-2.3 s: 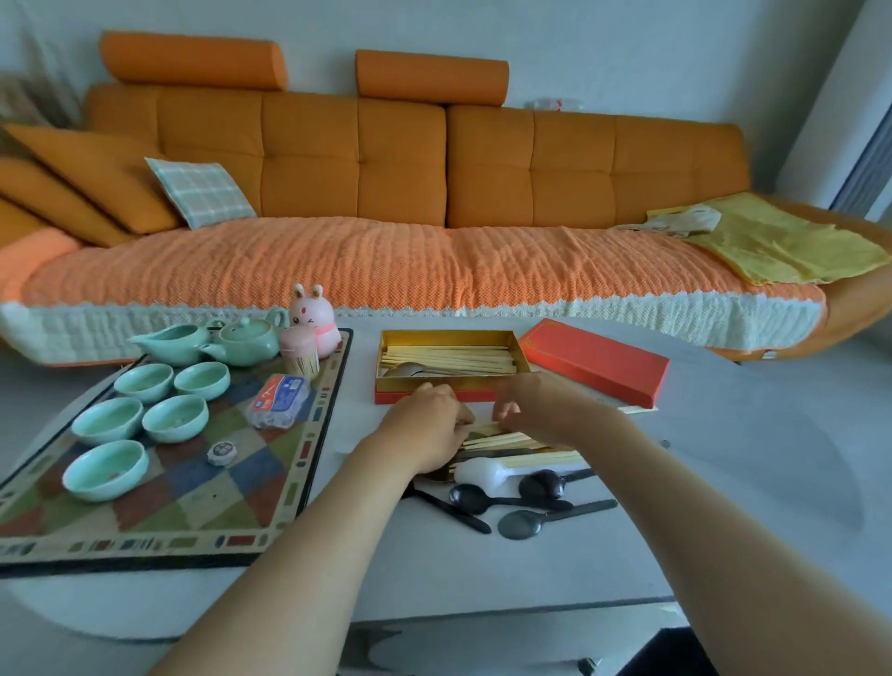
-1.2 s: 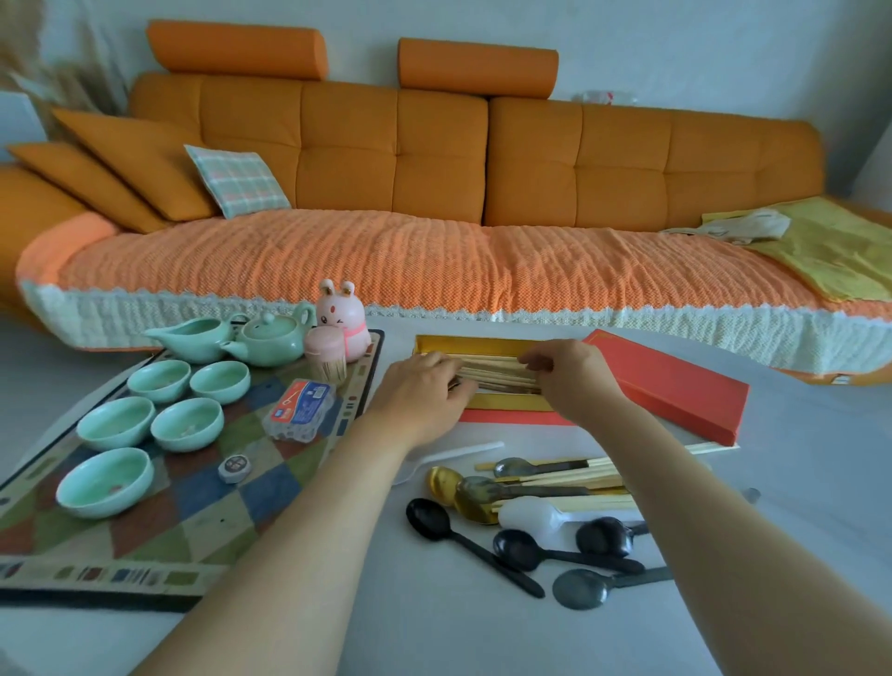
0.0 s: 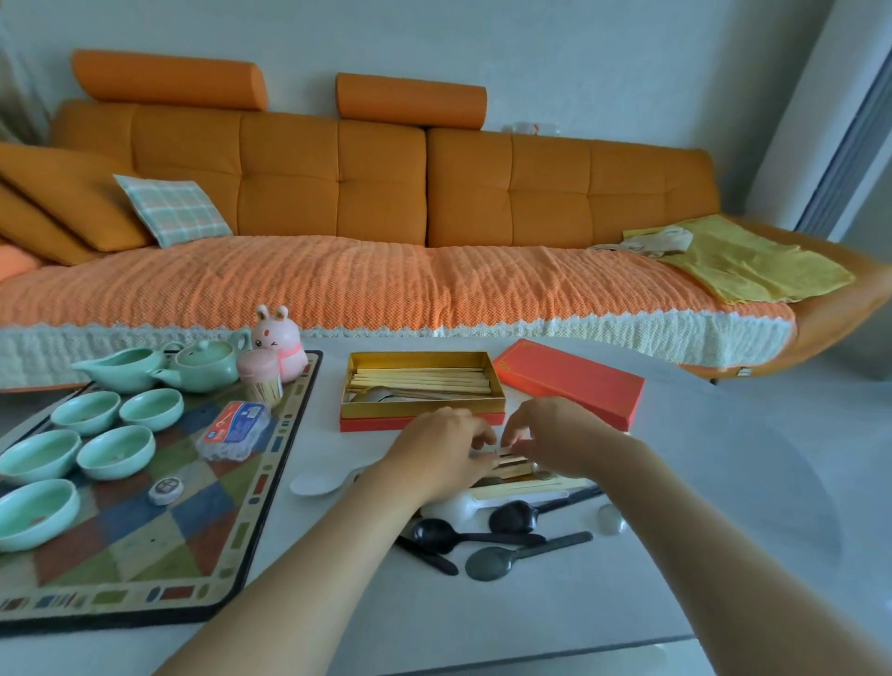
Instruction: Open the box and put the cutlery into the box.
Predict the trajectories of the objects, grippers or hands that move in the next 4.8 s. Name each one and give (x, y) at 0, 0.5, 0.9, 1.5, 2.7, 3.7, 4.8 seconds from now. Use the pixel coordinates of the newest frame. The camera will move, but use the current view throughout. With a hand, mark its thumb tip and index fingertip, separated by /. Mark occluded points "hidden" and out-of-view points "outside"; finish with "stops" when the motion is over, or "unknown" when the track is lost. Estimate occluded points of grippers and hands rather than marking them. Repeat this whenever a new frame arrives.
wooden chopsticks: (499, 453) (463, 390) (424, 366) (417, 376) hidden hidden hidden
wooden chopsticks: hidden (479, 464) (479, 464) (479, 464) (475, 451) (423, 373) hidden
left hand: (504, 450)/(498, 435) (445, 382)/(447, 381) (369, 364)/(373, 356) (407, 388)/(401, 371) (461, 448)/(466, 435) (390, 383)/(386, 369) (466, 474)/(465, 464)
right hand: (510, 442)/(497, 444) (486, 398)/(475, 390) (488, 366)/(469, 363) (451, 377)/(450, 396) (495, 433)/(490, 440) (486, 373)/(456, 361) (493, 468)/(476, 463)

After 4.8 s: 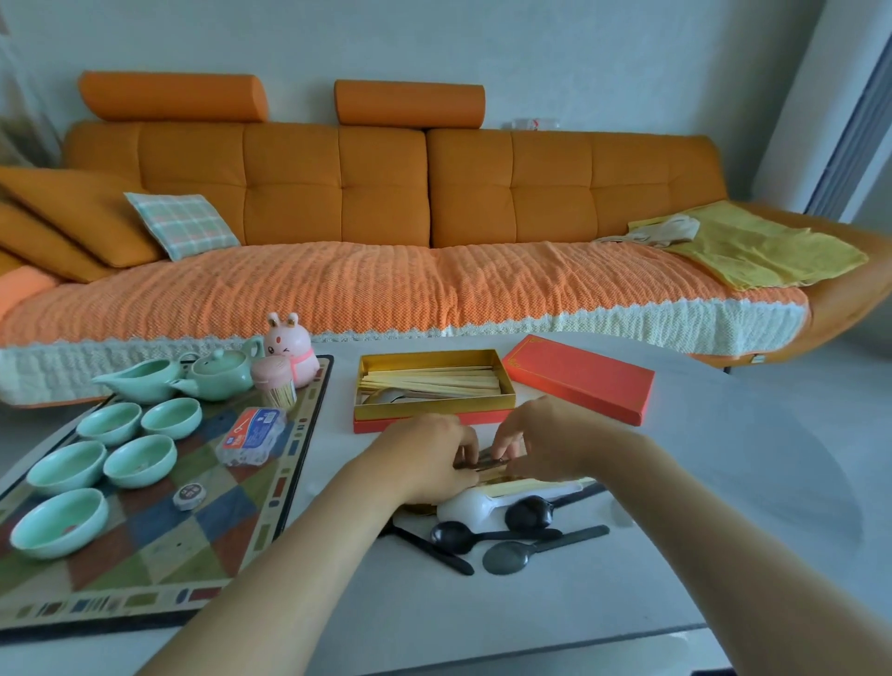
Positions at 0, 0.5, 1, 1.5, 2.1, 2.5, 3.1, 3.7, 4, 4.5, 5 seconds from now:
wooden chopsticks: (491, 467) (478, 434) (425, 378) (428, 379) (429, 383) (427, 382) (427, 382) hidden hidden hidden hidden
wooden chopsticks: hidden hidden (505, 470) (505, 470) (505, 470) (505, 470) (490, 445) (447, 371) (432, 368) (425, 383) (422, 380)
left hand: (480, 470)/(478, 461) (465, 431)/(465, 432) (384, 371)/(392, 373) (412, 379)/(403, 363) (420, 391)/(415, 370) (474, 427)/(476, 427) (458, 436)/(466, 433) (397, 366)/(403, 357) (403, 373)/(397, 343) (415, 382)/(409, 364) (476, 414)/(470, 408)
right hand: (507, 464)/(489, 459) (504, 423)/(487, 431) (491, 379)/(452, 372) (466, 374)/(446, 372) (459, 388)/(449, 388) (507, 425)/(488, 434) (537, 430)/(524, 431) (515, 374)/(489, 369) (500, 376)/(471, 377) (459, 386)/(445, 397) (493, 411)/(472, 425)

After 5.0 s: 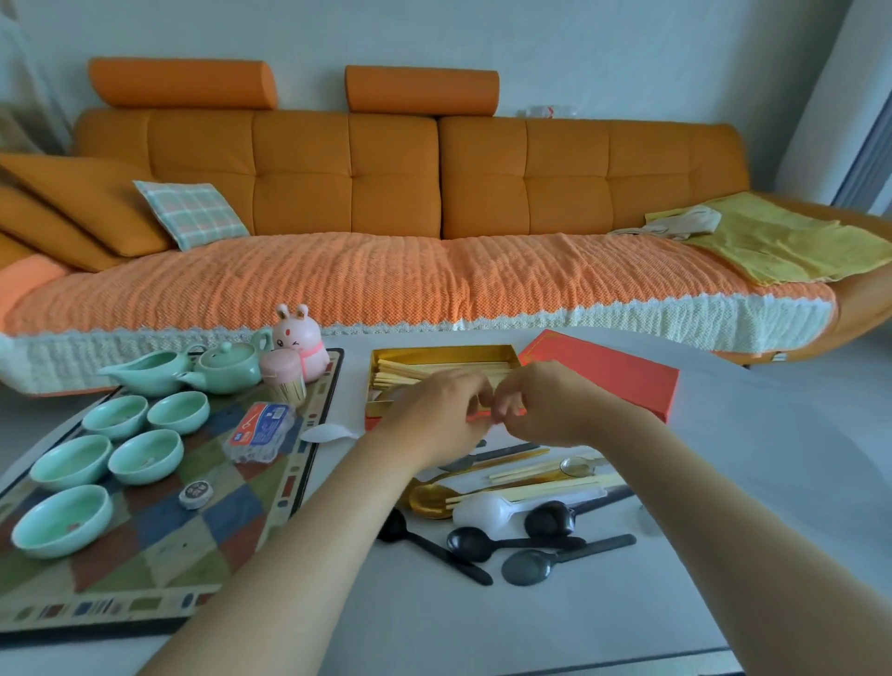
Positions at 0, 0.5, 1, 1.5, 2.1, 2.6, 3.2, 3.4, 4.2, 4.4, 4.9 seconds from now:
pale wooden chopsticks: (544, 489) (544, 489) (544, 489) (544, 492) (530, 476) (478, 373) (455, 371) (448, 374) hidden hidden hidden
pale wooden chopsticks: hidden hidden hidden (546, 483) (546, 483) (546, 483) (546, 483) (546, 483) (546, 483) (529, 477) (527, 466)
left hand: (495, 413)/(489, 407) (529, 461)/(529, 456) (501, 433)/(502, 434) (497, 445)/(496, 443) (529, 481)/(524, 477) (451, 370)/(450, 379) (429, 382)/(425, 368) (433, 379)/(426, 365) (511, 480)/(505, 472) (507, 473)/(505, 473) (502, 454)/(512, 445)
right hand: (513, 411)/(490, 425) (555, 456)/(547, 452) (530, 441)/(527, 446) (501, 421)/(499, 432) (578, 455)/(545, 461) (544, 380)/(514, 378) (502, 365)/(482, 350) (467, 376)/(487, 402) (541, 469)/(534, 476) (565, 481)/(554, 486) (561, 473)/(547, 466)

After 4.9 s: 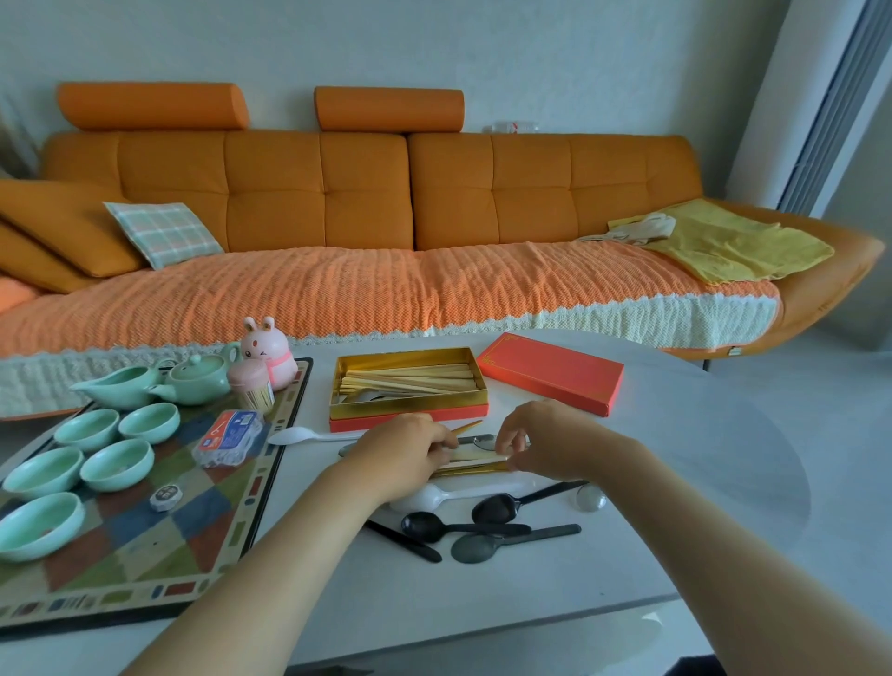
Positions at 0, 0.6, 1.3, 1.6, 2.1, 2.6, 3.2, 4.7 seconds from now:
pale wooden chopsticks: (477, 456) (459, 405) (409, 373) (401, 377) hidden hidden hidden hidden
gold spoon: (393, 449) (393, 449) (393, 449) (393, 449) (393, 449) (393, 449) (361, 367) (382, 379)
left hand: (452, 446)/(463, 437) (428, 398)/(437, 398) (379, 381)/(384, 367) (379, 382)/(386, 371) (386, 398)/(393, 396) (383, 457)/(387, 451) (352, 370)/(346, 359) (379, 415)/(389, 396)
right hand: (506, 460)/(494, 454) (512, 391)/(484, 397) (459, 372)/(431, 358) (428, 375)/(423, 386) (431, 389)/(416, 395) (429, 434)/(423, 436) (436, 371)/(412, 369) (448, 404)/(417, 400)

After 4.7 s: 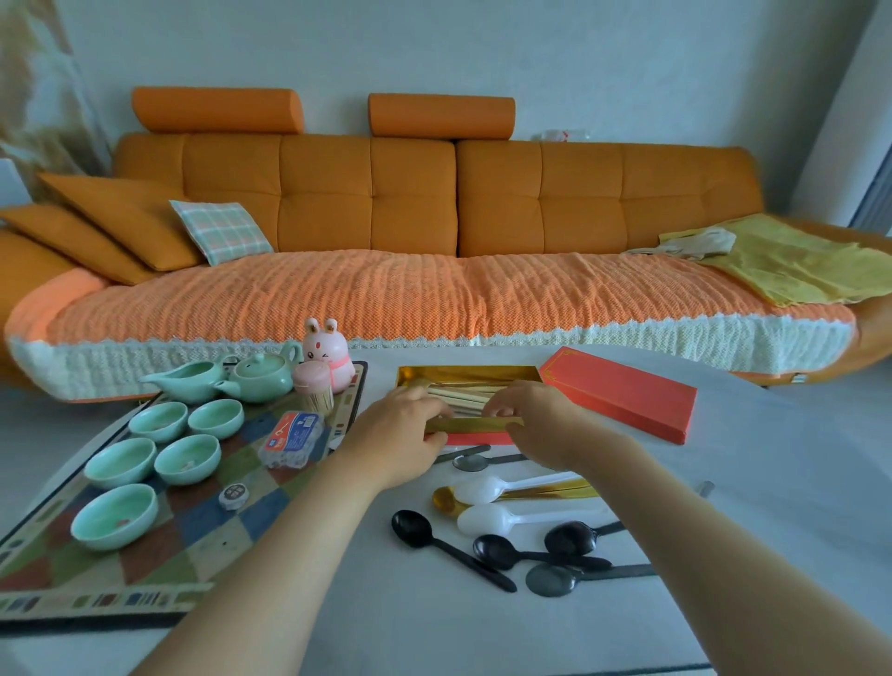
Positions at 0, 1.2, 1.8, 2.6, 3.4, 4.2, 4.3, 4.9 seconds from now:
gold spoon: (499, 493) (472, 489) (455, 408) (451, 383) (463, 398) stops
gold spoon: (502, 498) (502, 498) (502, 498) (502, 498) (502, 498) (479, 502) (479, 499) (452, 413)
left hand: (446, 428)/(455, 408) (449, 486)/(458, 486) (411, 389)/(417, 394) (436, 398)/(434, 366) (452, 410)/(440, 380) (463, 522)/(452, 493) (456, 512)/(453, 494) (395, 384)/(409, 397)
right hand: (516, 420)/(482, 414) (511, 465)/(505, 472) (496, 417)/(477, 412) (503, 387)/(475, 385) (471, 412)/(466, 414) (515, 465)/(509, 474) (519, 457)/(513, 470) (506, 419)/(489, 410)

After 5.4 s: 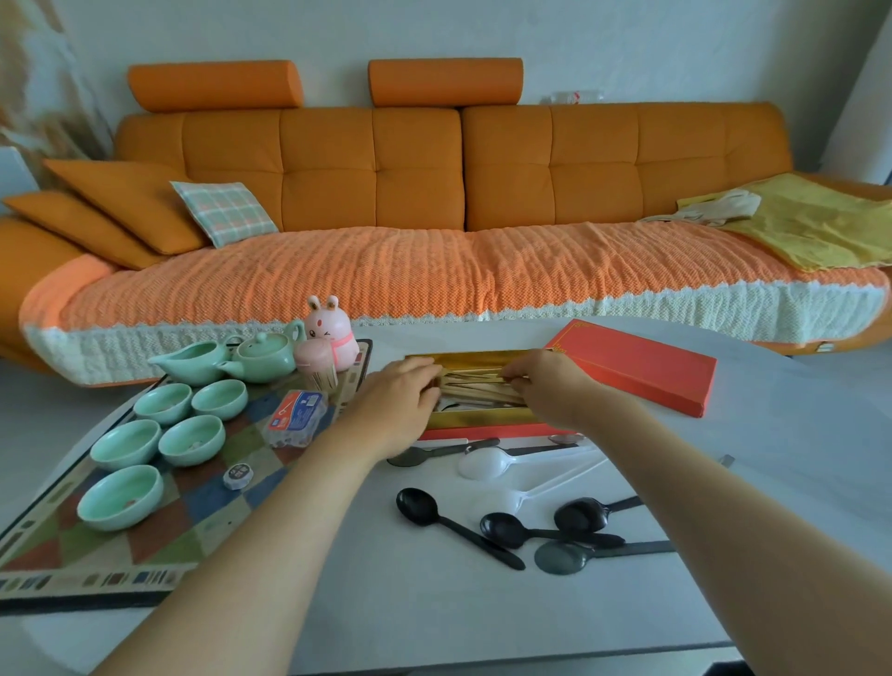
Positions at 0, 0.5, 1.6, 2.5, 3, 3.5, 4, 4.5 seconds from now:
white plastic spoon: (511, 459) (511, 459) (498, 458) (456, 400) hidden hidden hidden hidden
gray plastic spoon: (523, 450) (523, 450) (523, 450) (523, 450) (523, 450) (506, 440) (460, 386) (451, 401)
left hand: (436, 376)/(442, 354) (455, 388)/(444, 370) (487, 465)/(495, 446) (443, 422)/(448, 397) (486, 440)/(501, 436) (488, 433)/(507, 426) (433, 381)/(440, 364) (444, 409)/(449, 391)
right hand: (518, 373)/(502, 373) (494, 382)/(483, 387) (520, 454)/(511, 457) (481, 408)/(460, 409) (515, 444)/(503, 445) (523, 431)/(521, 440) (493, 378)/(473, 384) (492, 393)/(464, 409)

